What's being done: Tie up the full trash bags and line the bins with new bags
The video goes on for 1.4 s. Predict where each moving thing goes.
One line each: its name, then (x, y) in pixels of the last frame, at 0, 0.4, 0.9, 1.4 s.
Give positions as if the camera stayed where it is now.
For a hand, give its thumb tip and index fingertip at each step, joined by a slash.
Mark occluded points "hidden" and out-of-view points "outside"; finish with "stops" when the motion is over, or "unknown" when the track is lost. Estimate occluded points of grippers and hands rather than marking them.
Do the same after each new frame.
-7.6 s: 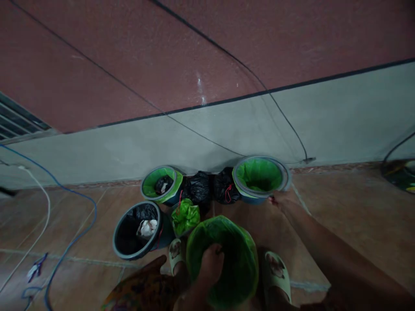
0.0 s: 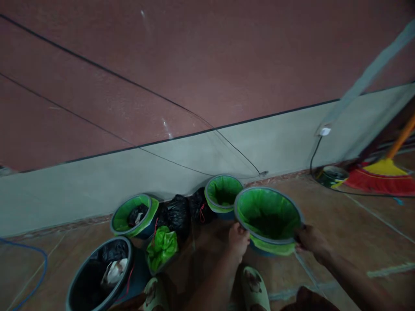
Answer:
green plastic trash bag: (268, 219) (279, 216) (270, 199) (258, 196)
blue plastic bin: (268, 226) (278, 221) (269, 205) (258, 202)
gray bin rim ring: (269, 214) (280, 214) (272, 197) (259, 194)
left hand: (250, 232)/(247, 229) (225, 206)/(225, 211) (217, 211)/(215, 212) (212, 216)/(210, 217)
right hand: (291, 230)/(294, 236) (287, 237)/(288, 238) (278, 217)/(279, 216) (269, 211)/(270, 211)

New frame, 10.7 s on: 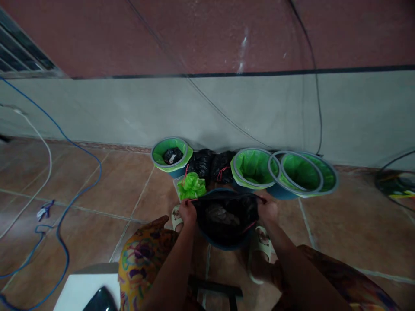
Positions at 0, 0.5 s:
right hand: (258, 199)/(257, 197) (254, 228)/(255, 228)

